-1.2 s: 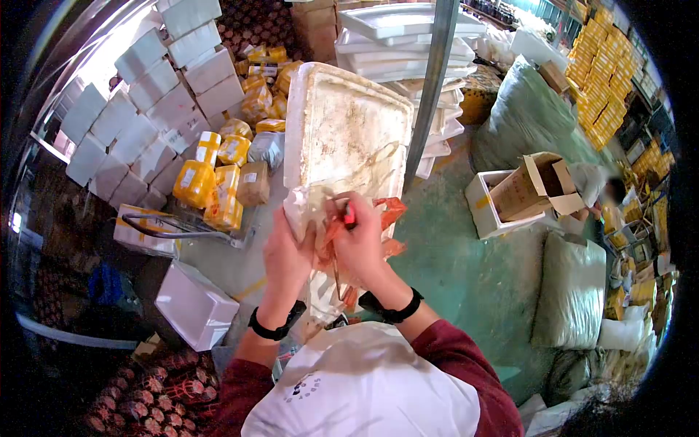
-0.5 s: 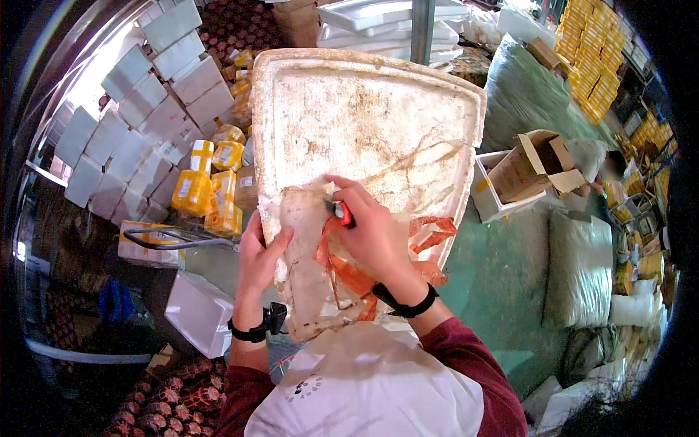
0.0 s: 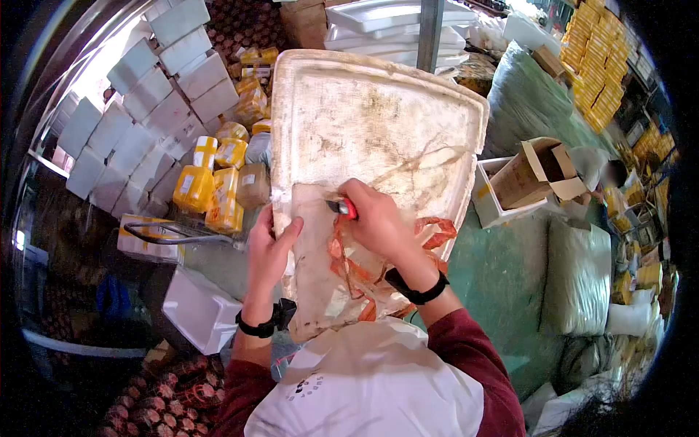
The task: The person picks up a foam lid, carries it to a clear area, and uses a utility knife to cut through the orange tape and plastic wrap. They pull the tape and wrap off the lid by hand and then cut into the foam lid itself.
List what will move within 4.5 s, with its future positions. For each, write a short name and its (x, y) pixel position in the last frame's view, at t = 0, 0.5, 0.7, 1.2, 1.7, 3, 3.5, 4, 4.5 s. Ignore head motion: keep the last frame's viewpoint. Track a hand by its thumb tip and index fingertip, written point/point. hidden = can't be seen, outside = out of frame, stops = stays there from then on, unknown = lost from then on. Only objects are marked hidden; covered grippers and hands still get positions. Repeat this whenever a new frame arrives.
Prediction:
dirty white foam lid: (369, 186) (314, 202) (295, 208) (317, 205) (320, 201) (285, 216) (232, 233) (251, 232) (288, 160)
red and black utility knife: (344, 208) (552, 214) (563, 224) (461, 202) (416, 179) (366, 256) (431, 215) (407, 175) (415, 185)
orange tape with clear plastic wrap: (366, 265) (466, 247) (474, 242) (444, 243) (438, 275) (334, 268) (380, 243) (380, 192) (386, 182)
left hand: (300, 219)/(291, 205) (232, 222)/(228, 213) (221, 226)/(216, 215) (218, 230)/(215, 220) (232, 235)/(226, 225) (245, 219)/(228, 210) (181, 244)/(179, 247) (215, 227)/(206, 232) (269, 160)/(262, 161)
right hand: (348, 213)/(345, 195) (544, 203)/(551, 200) (551, 214)/(558, 208) (447, 204)/(444, 186) (413, 184)/(418, 173) (362, 265)/(353, 252) (419, 221)/(420, 219) (398, 180)/(400, 179) (406, 190)/(410, 188)

